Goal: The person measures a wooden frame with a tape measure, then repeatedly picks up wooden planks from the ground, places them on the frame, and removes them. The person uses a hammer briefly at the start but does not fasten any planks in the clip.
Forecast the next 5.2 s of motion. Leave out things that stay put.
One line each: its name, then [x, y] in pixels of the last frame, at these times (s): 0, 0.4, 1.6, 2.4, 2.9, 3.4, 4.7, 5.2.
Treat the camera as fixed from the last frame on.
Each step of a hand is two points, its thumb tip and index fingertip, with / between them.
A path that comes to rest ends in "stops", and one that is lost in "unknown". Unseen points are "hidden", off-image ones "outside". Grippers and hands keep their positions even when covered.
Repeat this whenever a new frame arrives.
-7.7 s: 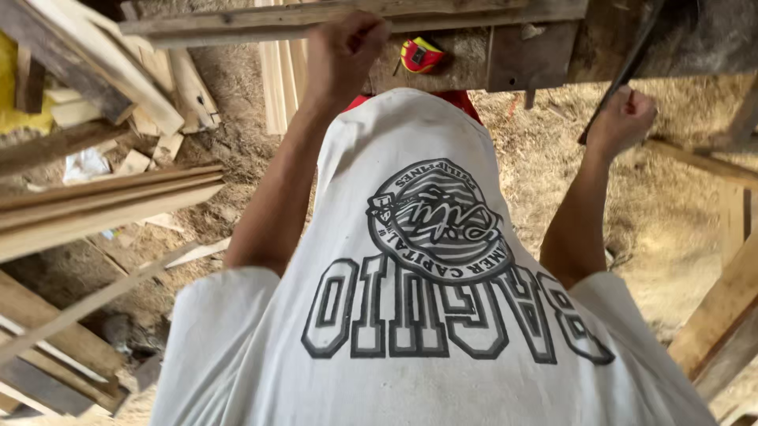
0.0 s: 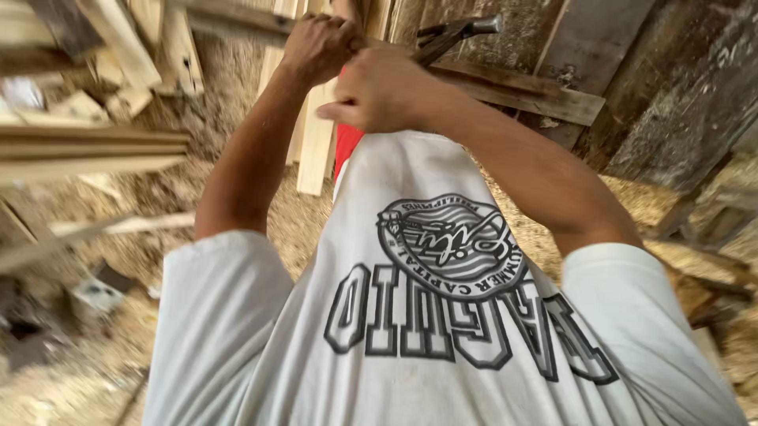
red and yellow tape measure: hidden [450, 108] [450, 108] [450, 108] [450, 108] [450, 108] [444, 102] [454, 57]
black claw hammer: [448, 41] hidden [570, 165] [631, 145] stops
narrow dark wooden strip: [355, 50] [330, 83] [368, 85] [278, 62] [244, 26] [274, 76] [429, 57] [417, 57]
wide weathered wooden plank: [474, 80] [474, 80] [474, 80] [397, 24] [411, 5] outside stops
left hand: [361, 35]/[349, 31] [349, 89]/[334, 73] [355, 92]/[345, 99] [269, 80]/[256, 79] [218, 120]/[206, 128] [237, 108]/[227, 96] [375, 84]/[398, 63] [387, 90]/[415, 69]

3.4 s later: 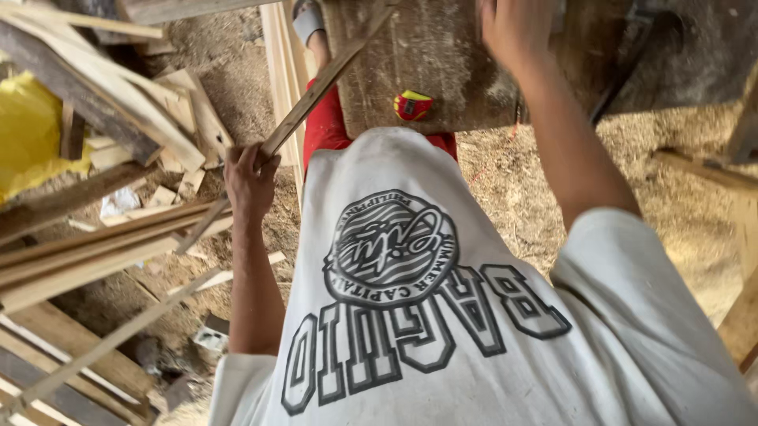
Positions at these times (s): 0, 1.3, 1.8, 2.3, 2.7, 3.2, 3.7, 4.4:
red and yellow tape measure: [412, 105] [406, 100] [391, 59] outside [252, 29] [42, 58] [141, 57] [125, 51]
narrow dark wooden strip: [290, 124] [401, 47] [389, 52] outside stops
left hand: [276, 160]/[265, 152] [387, 96]/[402, 69] [400, 98]/[419, 69] [404, 117]/[424, 104] [376, 124]/[383, 120] [200, 124]/[185, 125] [237, 98]/[213, 104] [217, 90]/[191, 95]
right hand: [476, 11]/outside [469, 163]/[493, 141] [468, 140]/[500, 109] [398, 122]/[413, 109] [391, 128]/[396, 111] [714, 25]/[708, 34] [467, 41]/[465, 43] [487, 34]/[481, 40]

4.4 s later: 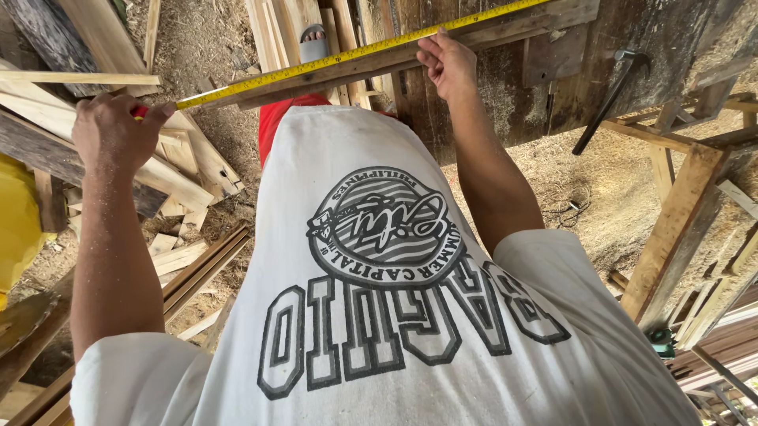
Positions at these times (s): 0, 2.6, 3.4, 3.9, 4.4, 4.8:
red and yellow tape measure: [139, 112] [215, 98] [210, 99] [191, 95] [171, 89] [154, 85]
left hand: [173, 115]/[140, 124] [237, 95]/[218, 91] [228, 93]/[210, 86] unknown
right hand: [438, 26]/[431, 31] [447, 77]/[447, 57] [521, 21]/[522, 40] [530, 17]/[532, 32] [522, 30]/[514, 52] [474, 123]/[465, 129]

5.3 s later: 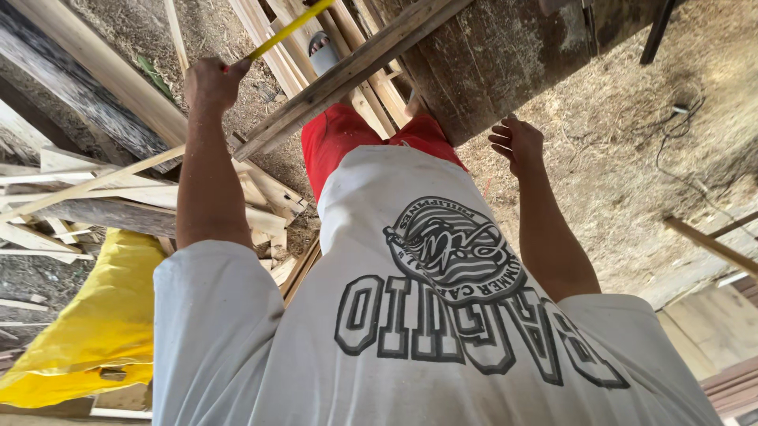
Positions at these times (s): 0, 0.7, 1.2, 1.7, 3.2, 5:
red and yellow tape measure: [225, 70] [304, 129] [180, 256] [190, 219] [222, 165] [219, 224]
left hand: [250, 62]/[231, 85] [322, 124]/[306, 136] [204, 247]/[189, 259] [209, 220]/[195, 227] [237, 164]/[223, 162] [232, 204]/[226, 202]
right hand: [510, 119]/[502, 123] [434, 9]/[420, 24] outside outside outside outside

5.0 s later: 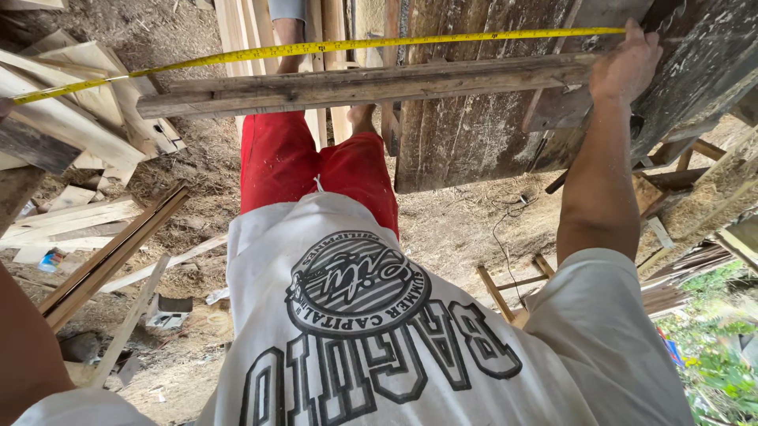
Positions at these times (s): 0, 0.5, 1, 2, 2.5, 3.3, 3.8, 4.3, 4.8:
red and yellow tape measure: [14, 102] outside [36, 87] [64, 87] [63, 91] [3, 86] [4, 84] [74, 72] [87, 68]
left hand: [47, 76]/[34, 67] [30, 102]/outside [63, 84]/[33, 76] [79, 78]/[55, 72] [90, 87]/[68, 81] [37, 98]/[5, 93] [44, 90]/[10, 95] unknown
right hand: [619, 53]/[632, 23] [622, 15]/[614, 15] [518, 74]/[531, 49] [494, 74]/[492, 56] [493, 77]/[495, 60] [505, 46]/[504, 35] [509, 36]/[509, 38] [542, 29]/[538, 29] [546, 23]/[545, 21]

